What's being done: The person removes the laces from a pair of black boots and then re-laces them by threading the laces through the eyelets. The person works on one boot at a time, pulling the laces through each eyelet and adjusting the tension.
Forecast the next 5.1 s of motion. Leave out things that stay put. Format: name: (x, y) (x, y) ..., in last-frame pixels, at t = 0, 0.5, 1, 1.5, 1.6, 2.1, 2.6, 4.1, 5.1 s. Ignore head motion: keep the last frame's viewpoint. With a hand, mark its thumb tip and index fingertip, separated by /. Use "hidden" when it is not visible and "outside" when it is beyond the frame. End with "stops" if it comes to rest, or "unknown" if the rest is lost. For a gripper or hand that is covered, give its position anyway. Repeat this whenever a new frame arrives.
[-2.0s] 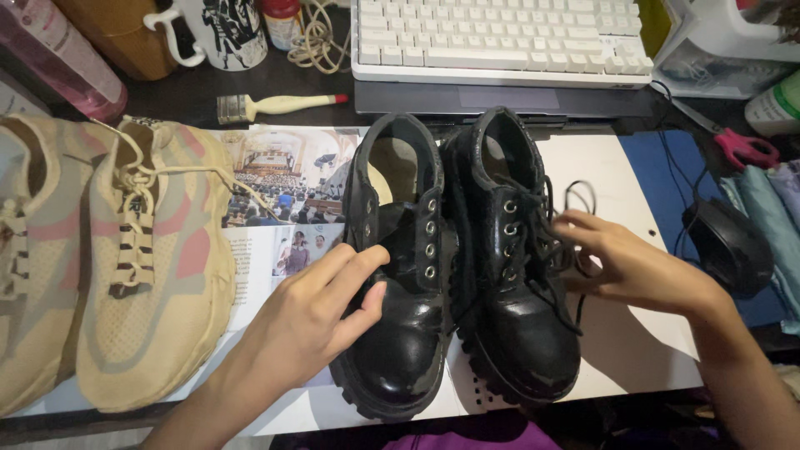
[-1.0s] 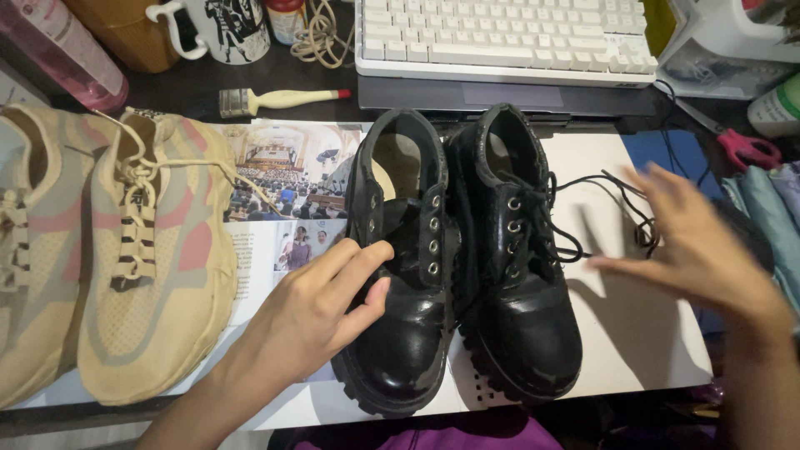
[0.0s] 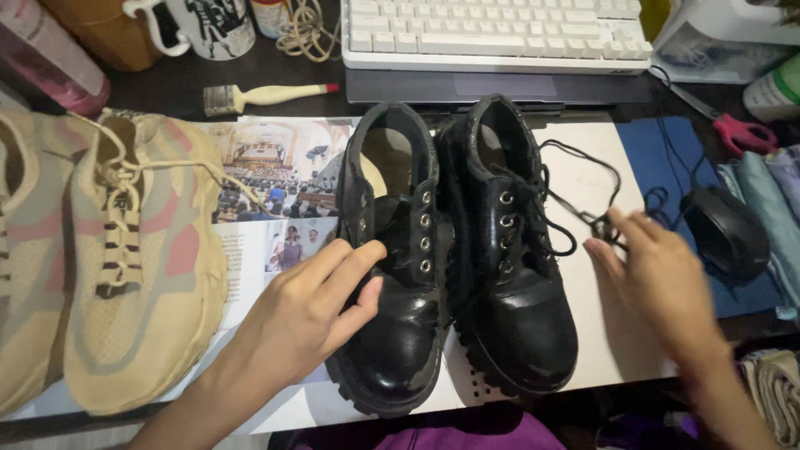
black shoelace: (605, 225) (582, 216) (614, 228) (597, 228) stops
black shoelace: (535, 219) (535, 219) (535, 219) (534, 208) (530, 200) (542, 192) (538, 194) (528, 193) (538, 195)
left hand: (377, 288)/(378, 248) (375, 283)/(378, 247) (380, 283)/(383, 240) (414, 245)/(422, 217) (457, 216)/(465, 197) (528, 193)/(522, 180) (515, 184)/(500, 164) (509, 144)/(515, 136) (490, 74)/(488, 66)
right hand: (594, 245)/(618, 211) (575, 224)/(589, 207) (608, 252)/(613, 223) (537, 199)/(543, 177) (530, 196)/(537, 177) (539, 204)/(550, 192) (557, 193)/(570, 183) (536, 208)/(551, 196) (565, 211)/(589, 191)

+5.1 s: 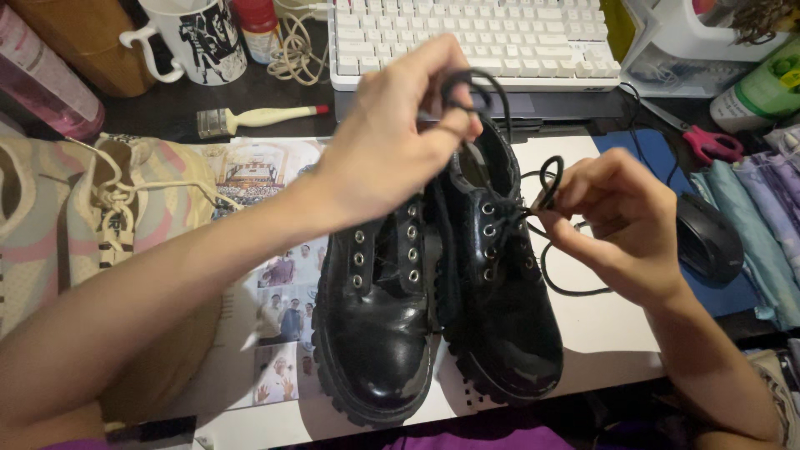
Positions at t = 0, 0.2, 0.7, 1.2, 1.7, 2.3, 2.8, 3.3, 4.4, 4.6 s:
black shoelace: (515, 210) (521, 210) (522, 204) (519, 203) (512, 211) (513, 217) (505, 207) (503, 213) (501, 200) (521, 210)
left hand: (466, 101)/(464, 93) (434, 42)/(429, 48) (411, 145)/(424, 65) (431, 194)/(446, 177) (462, 195)/(454, 175) (485, 212)/(487, 186) (497, 212)/(488, 186) (513, 190)/(487, 209) (425, 165)/(422, 151) (483, 204)/(499, 185)
right hand: (545, 223)/(565, 203) (550, 215)/(559, 187) (585, 203)/(603, 192) outside/(771, 133) (631, 170)/(635, 135) (515, 217)/(519, 203) (513, 219)/(517, 201) (521, 224)/(523, 209) (516, 220)/(522, 204) (514, 221)/(519, 206)

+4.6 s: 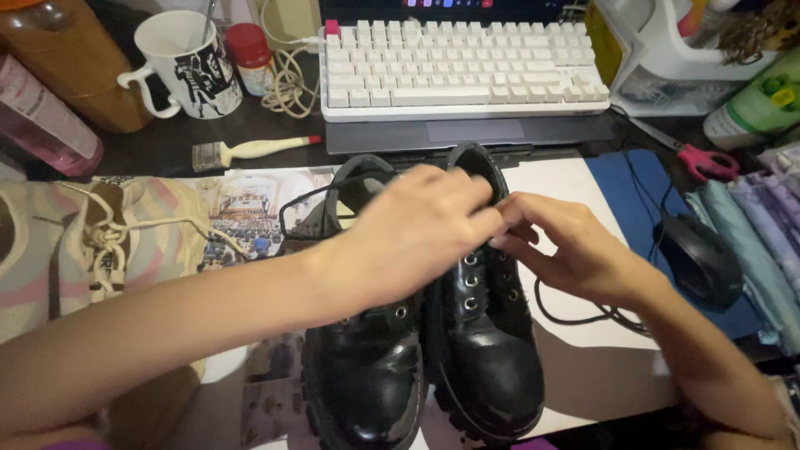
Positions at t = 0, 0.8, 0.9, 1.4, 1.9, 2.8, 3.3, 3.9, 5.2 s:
black shoelace: (498, 241) (491, 243) (488, 232) (493, 248) (490, 234) (472, 238) (491, 229) (503, 230) (496, 241)
left hand: (462, 235)/(476, 218) (461, 227)/(485, 212) (447, 211)/(474, 195) (471, 222)/(494, 196) (470, 223)/(475, 208) (428, 190)/(438, 167) (481, 244)/(473, 222) (471, 234)/(470, 220) (488, 245)/(481, 230)
right hand: (497, 249)/(500, 234) (505, 242)/(507, 228) (504, 241)/(510, 229) (503, 240)/(508, 229) (504, 241)/(508, 230) (500, 245)/(506, 231) (510, 238)/(517, 225) (634, 162)/(636, 174) (513, 245)/(506, 229)

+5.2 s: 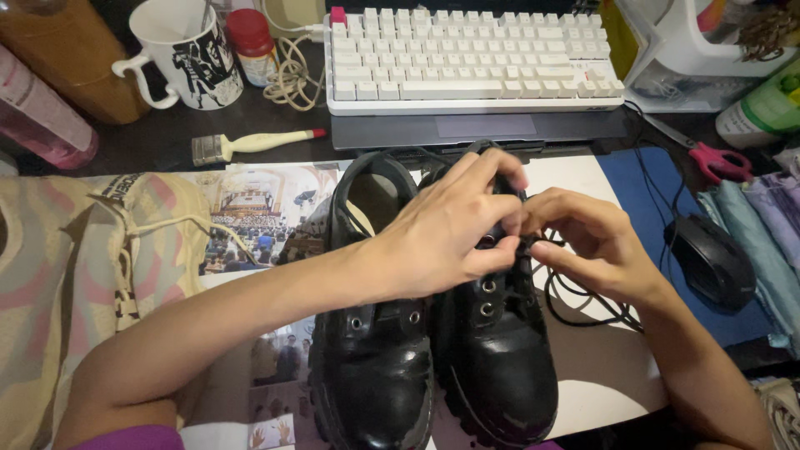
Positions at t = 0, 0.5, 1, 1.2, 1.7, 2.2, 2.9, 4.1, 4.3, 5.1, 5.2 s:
black shoelace: (520, 250) (517, 262) (506, 252) (515, 271) (519, 247) (520, 263) (508, 247) (519, 246) stops
left hand: (510, 253)/(502, 237) (522, 251)/(493, 232) (473, 262)/(459, 239) (508, 273)/(482, 229) (500, 247)/(491, 232) (529, 253)/(504, 218) (472, 252)/(471, 220) (525, 251)/(517, 215) (506, 243)/(522, 220) (491, 236)/(506, 225) (478, 227)/(493, 218)

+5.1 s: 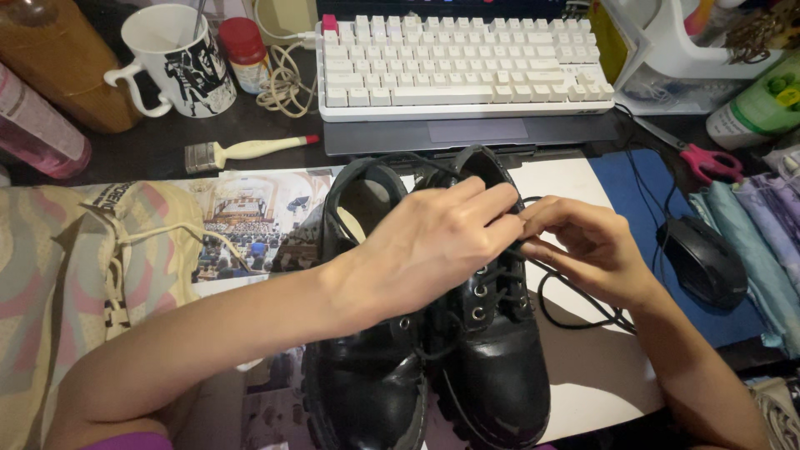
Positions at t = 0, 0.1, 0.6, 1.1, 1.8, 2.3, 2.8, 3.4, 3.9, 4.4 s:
black shoelace: (510, 254) (508, 249) (490, 253) (507, 256) (518, 257) (517, 243) (504, 253) (514, 240) (497, 259) (514, 237)
left hand: (481, 238)/(495, 227) (468, 230)/(483, 221) (470, 208)/(463, 184) (484, 257)/(487, 244) (488, 258)/(488, 242) (480, 255)/(480, 243) stops
right hand: (527, 255)/(525, 239) (528, 255)/(527, 240) (521, 262)/(521, 241) (528, 262)/(524, 261) (525, 259)/(525, 225) (584, 239)/(589, 233) (514, 255)/(518, 236) (589, 219)/(593, 212) (507, 263)/(506, 238) (568, 211)/(569, 198)

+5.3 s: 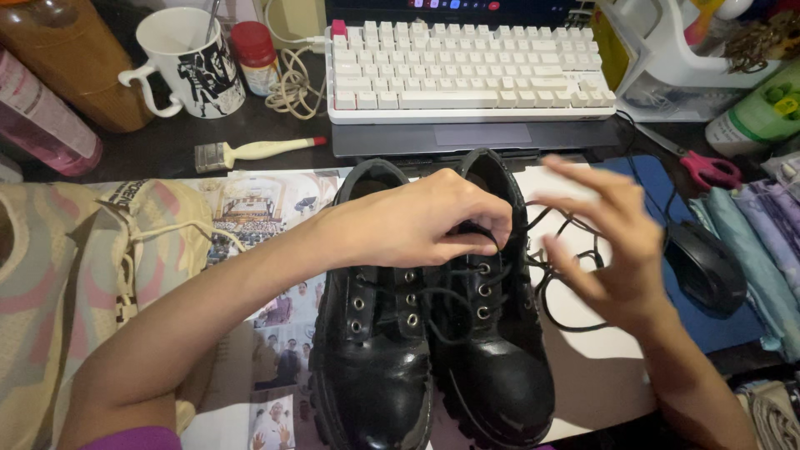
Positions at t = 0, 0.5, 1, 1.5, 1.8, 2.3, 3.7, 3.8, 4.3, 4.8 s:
black shoelace: (502, 269) (504, 272) (528, 260) (541, 269) (516, 261) (529, 265) (517, 265) (495, 256) (535, 270) (516, 268)
left hand: (492, 253)/(495, 244) (498, 254)/(490, 240) (526, 273)/(509, 244) (525, 285)/(531, 252) (476, 292)/(469, 262) (509, 259)/(520, 231) (470, 230)/(485, 180) (424, 219)/(436, 165) (505, 255)/(503, 232) (477, 229)/(496, 194)
right hand: (544, 237)/(545, 206) (569, 212)/(576, 212) (533, 266)/(525, 243) (541, 270)/(534, 240) (539, 271)/(544, 258) (537, 273)/(537, 253) (540, 274)/(544, 261) stops

